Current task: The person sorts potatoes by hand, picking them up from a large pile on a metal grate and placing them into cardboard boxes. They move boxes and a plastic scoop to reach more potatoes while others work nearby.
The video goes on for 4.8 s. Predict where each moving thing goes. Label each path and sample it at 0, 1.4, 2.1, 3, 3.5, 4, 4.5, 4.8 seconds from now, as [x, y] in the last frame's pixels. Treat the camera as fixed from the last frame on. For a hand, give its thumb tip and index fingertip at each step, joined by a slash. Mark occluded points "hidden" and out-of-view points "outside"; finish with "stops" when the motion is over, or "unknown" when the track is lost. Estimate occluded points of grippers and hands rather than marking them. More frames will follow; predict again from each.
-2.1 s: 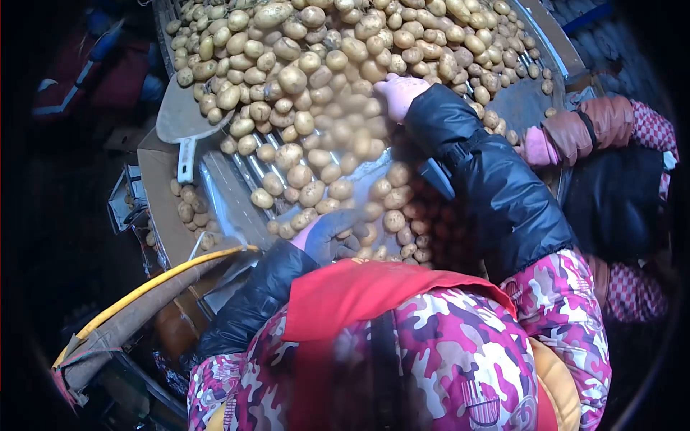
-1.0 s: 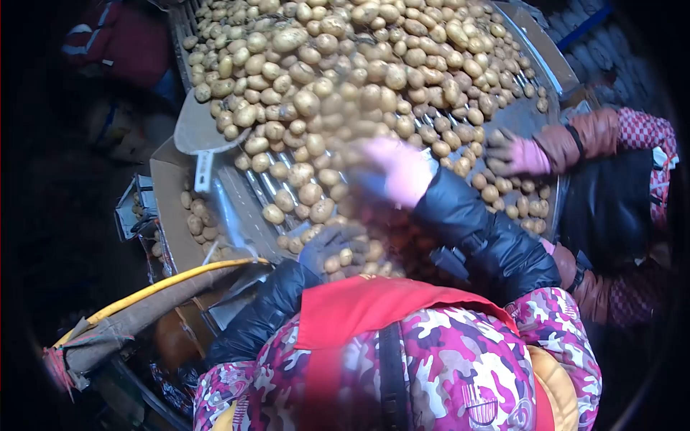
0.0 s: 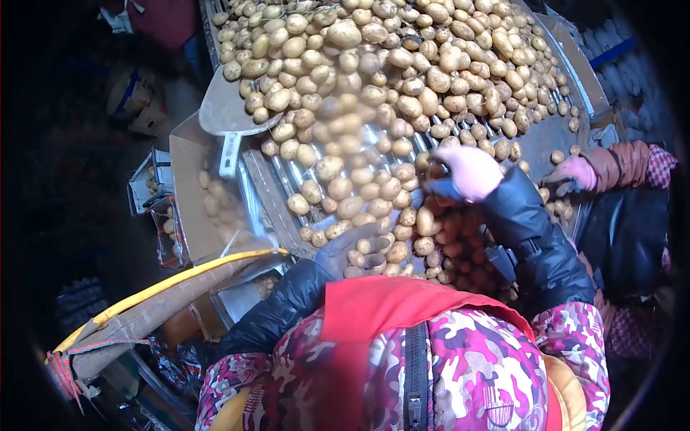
handful of small potatoes: [361, 253] hidden hidden hidden hidden [280, 309] [243, 337] [261, 319]
round brown potato: hidden [436, 202] [450, 201] hidden hidden [437, 147] [426, 180] [389, 216]
left hand: [358, 241]/[383, 226] [367, 165]/[352, 158] [397, 171]/[392, 165] [403, 169]/[394, 166] [408, 188]/[400, 174] [257, 296]/[274, 281] [227, 326]/[234, 319] [243, 312]/[248, 306]
right hand: [423, 182]/[424, 156] [433, 214]/[435, 186] [451, 205]/[440, 190] [426, 159]/[428, 156] [427, 160]/[429, 150] [436, 150]/[437, 141] [433, 186]/[429, 172] [393, 221]/[388, 210]

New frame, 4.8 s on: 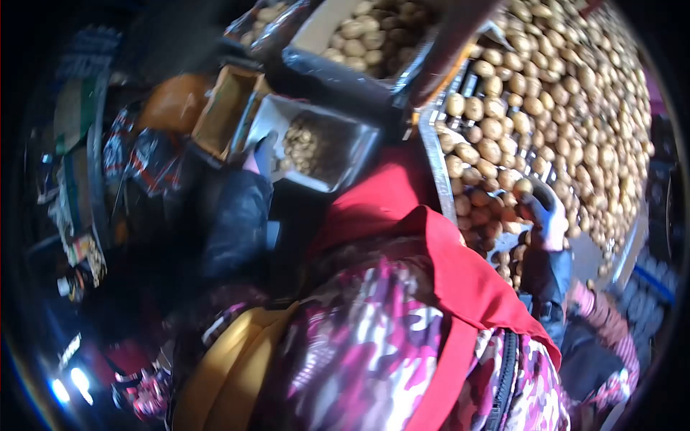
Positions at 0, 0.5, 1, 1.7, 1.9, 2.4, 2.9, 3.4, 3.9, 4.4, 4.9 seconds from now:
round brown potato: [523, 189] [476, 185] [490, 173] outside hidden hidden hidden hidden hidden hidden hidden
small yellow potato: hidden hidden [462, 165] outside outside hidden hidden hidden hidden hidden hidden
left hand: [276, 136]/[279, 137] [481, 157]/[492, 172] [482, 190]/[494, 152] outside outside [322, 75]/[329, 64] [309, 37]/[307, 45] [500, 182]/[515, 176] [564, 116]/[571, 86] [572, 128]/[585, 106] [550, 152]/[557, 144]
right hand: [526, 195]/[522, 184] [514, 189]/[504, 161] [565, 176]/[509, 154] [544, 222]/[522, 213] [546, 225]/[525, 213] [541, 220]/[517, 210] [533, 218]/[521, 208] [531, 220]/[544, 207] [579, 200]/[596, 194] [590, 138]/[606, 134] [584, 146]/[593, 144]

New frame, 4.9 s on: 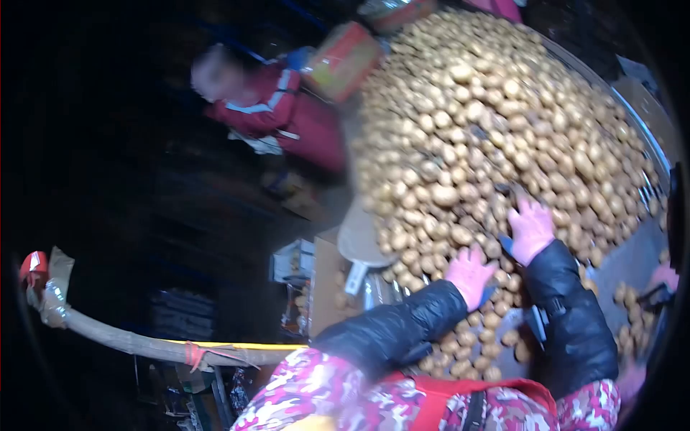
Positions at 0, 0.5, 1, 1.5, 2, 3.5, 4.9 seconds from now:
left hand: [484, 283]/[491, 264] [478, 344]/[491, 314] [451, 305]/[447, 270] [454, 301]/[450, 267] [454, 301]/[448, 268] [452, 299]/[448, 270] [415, 322]/[439, 308]
right hand: [503, 239]/[512, 218] [507, 311]/[516, 290] [535, 195]/[521, 171] [538, 197]/[533, 164] [542, 195]/[546, 168] [602, 277]/[611, 266] [478, 235]/[488, 219]

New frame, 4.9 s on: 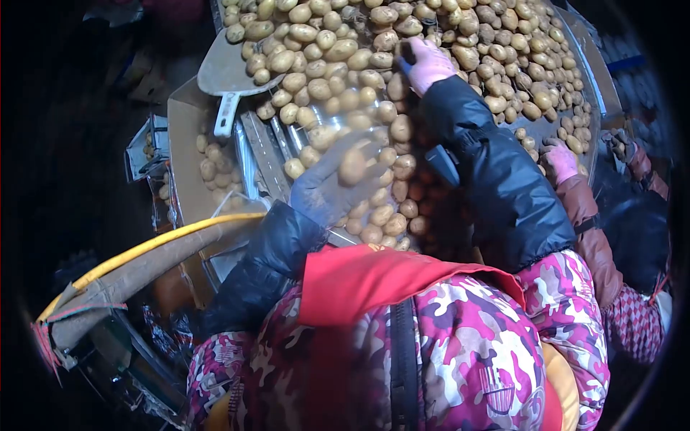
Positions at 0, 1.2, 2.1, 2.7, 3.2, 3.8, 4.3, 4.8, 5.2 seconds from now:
large oval yellow potato: hidden hidden hidden [360, 194] [401, 204] [409, 231] [320, 228] [257, 244] hidden
round blemished potato: hidden hidden hidden hidden hidden [455, 244] [413, 231] [394, 232] [369, 243]
left hand: [335, 151]/[361, 133] [199, 257]/[212, 242] [420, 220]/[437, 184] [337, 191]/[353, 174] [396, 207]/[404, 204] [414, 254]/[423, 206] [287, 205]/[332, 205] [231, 234]/[252, 225] [299, 240]/[327, 221]
right hand: [395, 57]/[407, 44] [468, 226]/[469, 225] [468, 220]/[476, 199] [447, 152]/[449, 133] [459, 167]/[467, 156] [472, 223]/[452, 215] [417, 201]/[397, 208] [394, 202]/[373, 210] [401, 215]/[367, 212]

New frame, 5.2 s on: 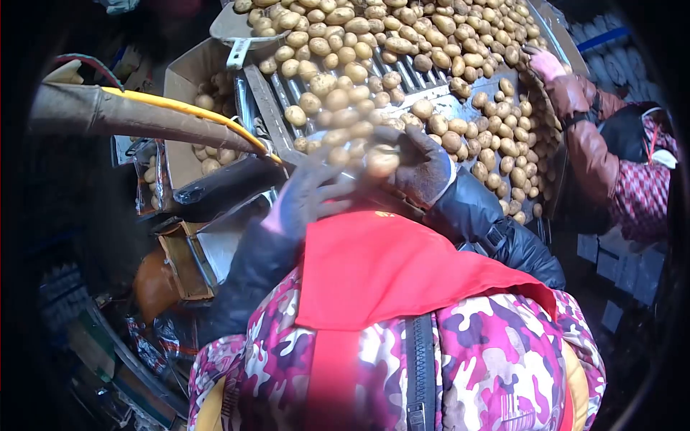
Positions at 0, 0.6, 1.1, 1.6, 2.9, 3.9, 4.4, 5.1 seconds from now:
round blemished potato: [382, 162] [203, 182] hidden hidden hidden hidden hidden hidden
left hand: [309, 157]/[334, 151] [220, 180]/[210, 159] [314, 163]/[312, 157] [350, 93]/[339, 68] [222, 177]/[221, 160] [364, 120]/[374, 112] [335, 120]/[349, 122] [343, 122]/[355, 119]
right hand: [412, 126]/[377, 132] [428, 153]/[419, 150] [421, 165]/[424, 135] [456, 203]/[460, 180] [406, 111]/[402, 97] [392, 94]/[383, 82] [317, 23]/[316, 3] [397, 65]/[402, 46]

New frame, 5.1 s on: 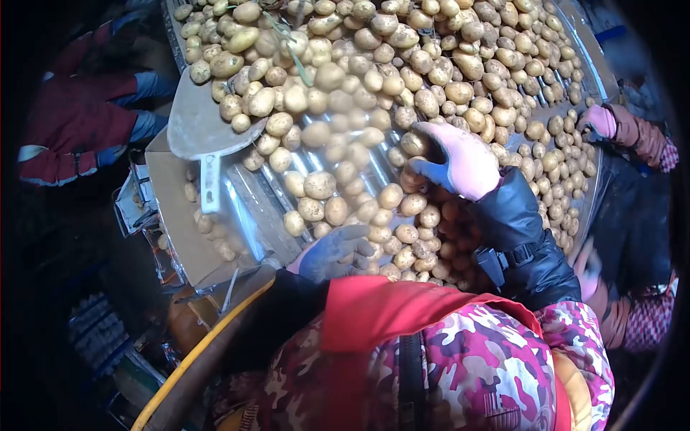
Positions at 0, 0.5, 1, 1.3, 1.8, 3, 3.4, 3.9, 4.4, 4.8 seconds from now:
large yellow-green potato: [415, 143] [413, 152] [383, 210] [362, 249] [329, 236] [276, 319] [227, 340] hidden hidden hidden
left hand: [354, 260]/[366, 232] [356, 255]/[371, 235] [353, 234]/[367, 232] [366, 254]/[378, 241] [343, 256]/[330, 210] [247, 325]/[284, 303] [217, 351]/[225, 338] [222, 325]/[225, 313] [322, 297]/[328, 274] [359, 231]/[367, 198]
right hand: [413, 170]/[417, 125] [419, 134]/[413, 133] [366, 240]/[349, 228] [382, 239]/[363, 227] [422, 176]/[425, 140] [421, 160]/[424, 128] [423, 158]/[423, 127] [424, 159]/[425, 131] [426, 179]/[431, 141] [472, 97]/[473, 56]

